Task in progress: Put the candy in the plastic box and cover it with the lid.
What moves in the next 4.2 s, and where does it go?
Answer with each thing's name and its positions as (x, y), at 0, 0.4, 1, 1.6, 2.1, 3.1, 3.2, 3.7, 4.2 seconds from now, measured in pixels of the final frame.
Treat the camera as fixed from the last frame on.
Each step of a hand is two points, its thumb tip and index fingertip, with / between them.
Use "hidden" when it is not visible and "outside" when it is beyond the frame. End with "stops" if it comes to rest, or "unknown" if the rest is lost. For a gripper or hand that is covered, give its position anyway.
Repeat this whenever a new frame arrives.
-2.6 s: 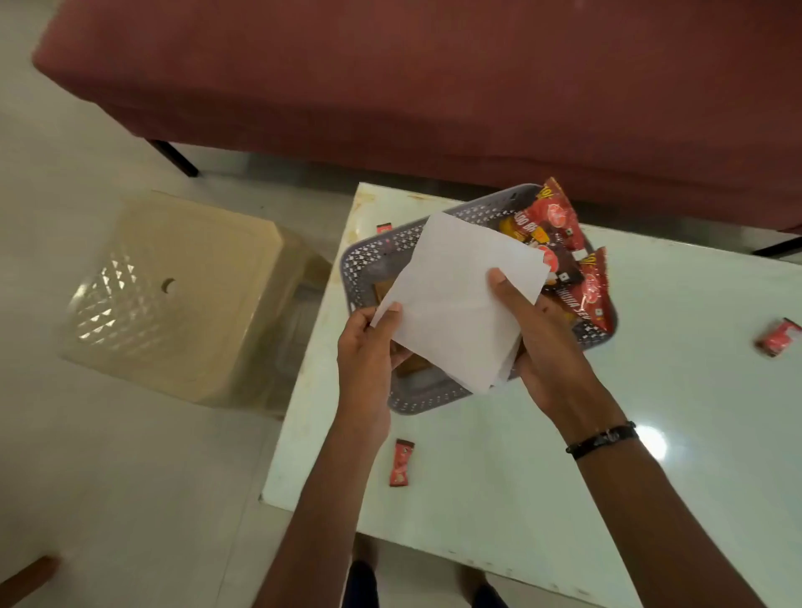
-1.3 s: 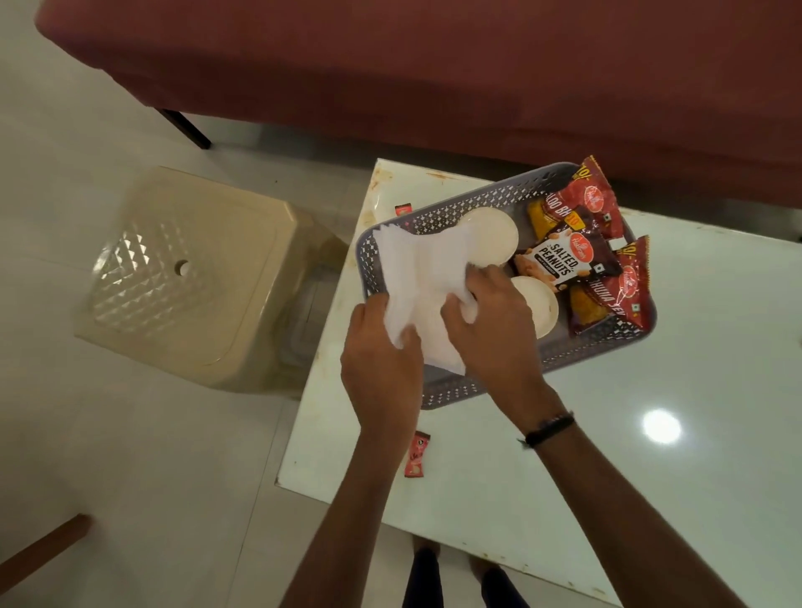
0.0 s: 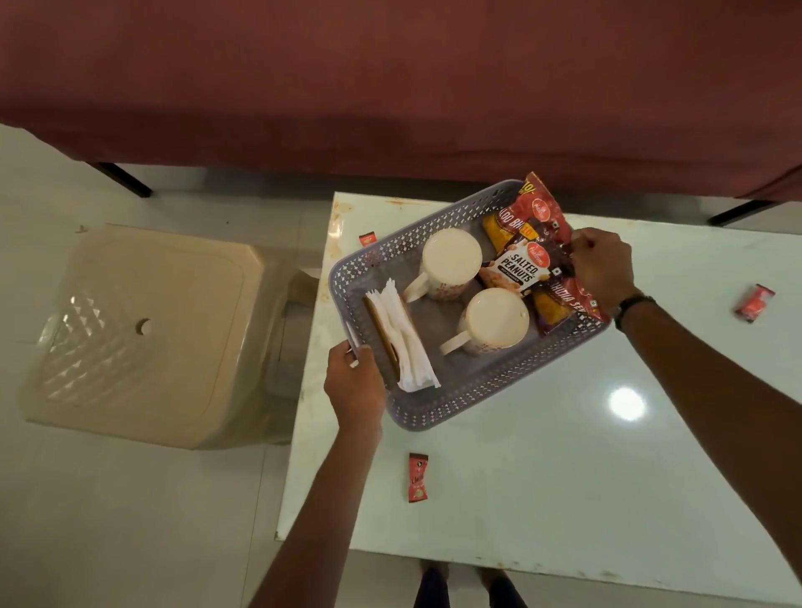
white paper tissues: (403, 336) (408, 328) (597, 351) (605, 396) (590, 397) stops
grey plastic basket tray: (466, 305) (482, 304) (734, 355) (703, 403) (682, 401) (672, 400) stops
left hand: (365, 345)/(358, 341) (367, 336)/(373, 330) (545, 334)/(531, 318) (569, 387)/(556, 372) (552, 384)/(544, 371) outside outside outside outside
right hand: (582, 233)/(569, 246) (614, 240)/(599, 246) outside outside outside outside outside outside outside

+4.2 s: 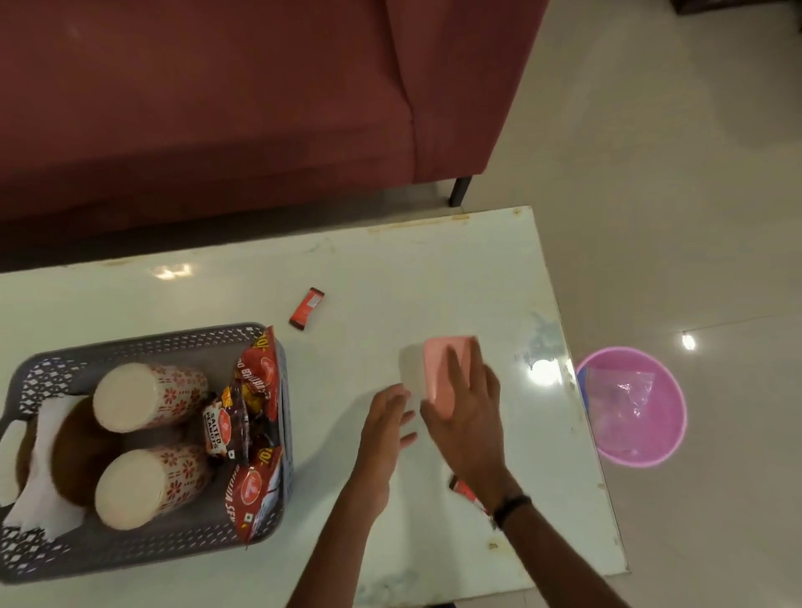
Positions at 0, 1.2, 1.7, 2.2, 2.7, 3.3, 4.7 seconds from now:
pink lid: (451, 371) (454, 414) (489, 392) (464, 377) stops
clear plastic box: (437, 377) (392, 413) (389, 397) stops
red wrapped candy: (466, 493) (466, 493) (466, 493) (468, 488) (418, 409) (393, 396) (169, 504)
red wrapped candy: (307, 308) (307, 308) (307, 308) (307, 308) (307, 308) (317, 311) (166, 488)
left hand: (408, 393)/(409, 383) (373, 403)/(389, 402) (373, 402)/(368, 394) (363, 417)/(364, 408) (331, 396)/(333, 386) (318, 335)/(324, 300) outside
right hand: (422, 399)/(452, 351) (454, 424)/(454, 390) (489, 403)/(497, 385) (465, 486)/(480, 460) (412, 403)/(419, 403) (427, 413)/(420, 398) (41, 465)/(29, 447)

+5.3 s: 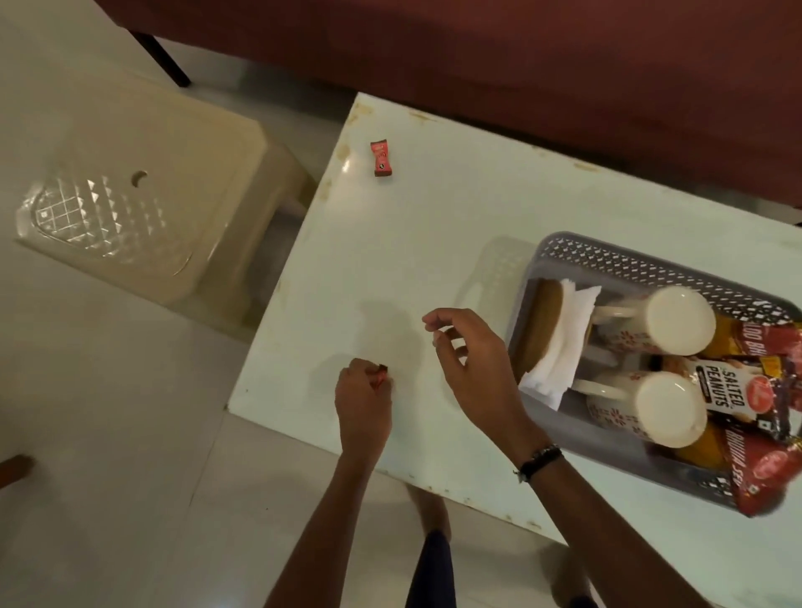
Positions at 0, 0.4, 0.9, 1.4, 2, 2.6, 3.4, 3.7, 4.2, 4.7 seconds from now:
red wrapped candy: (380, 375) (362, 300) (362, 300) (360, 298) (489, 318) outside hidden hidden hidden hidden
red wrapped candy: (381, 158) (381, 158) (379, 157) (402, 265) (547, 324) outside outside outside outside hidden
left hand: (381, 375)/(379, 373) (359, 285)/(361, 289) (360, 287)/(358, 293) (363, 284)/(363, 287) (498, 310)/(493, 307) outside outside outside outside outside
right hand: (441, 333)/(426, 321) (399, 247)/(386, 216) (384, 196)/(374, 163) (423, 300)/(404, 284) (547, 325)/(549, 308) outside outside outside outside outside

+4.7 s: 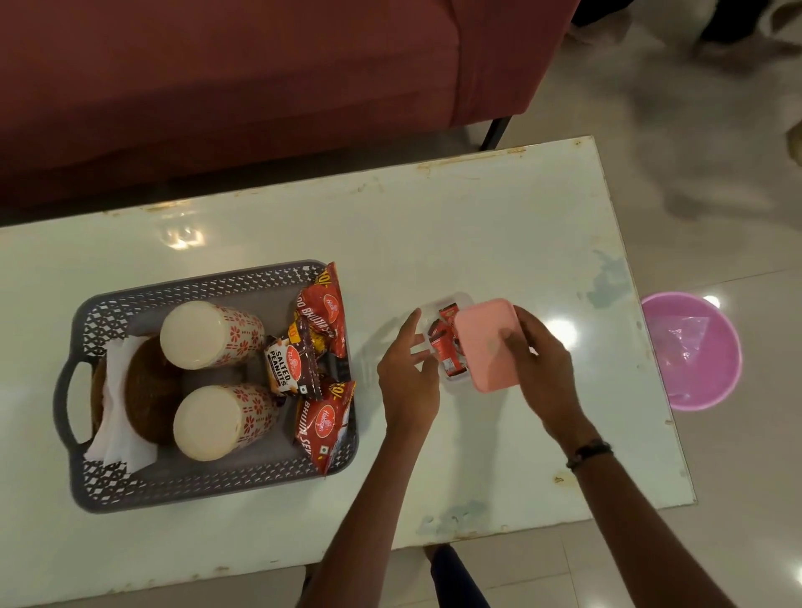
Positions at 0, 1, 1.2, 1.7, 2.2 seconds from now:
clear plastic box: (445, 340) (479, 344) (479, 345) (491, 347) (474, 356)
left hand: (437, 350)/(417, 311) (483, 352)/(463, 307) (482, 351)/(466, 309) (475, 309)/(469, 310) (454, 314)/(454, 298)
right hand: (508, 328)/(507, 305) (528, 320)/(528, 294) (529, 318)/(528, 299) (521, 315)/(522, 299) (504, 366)/(518, 330)

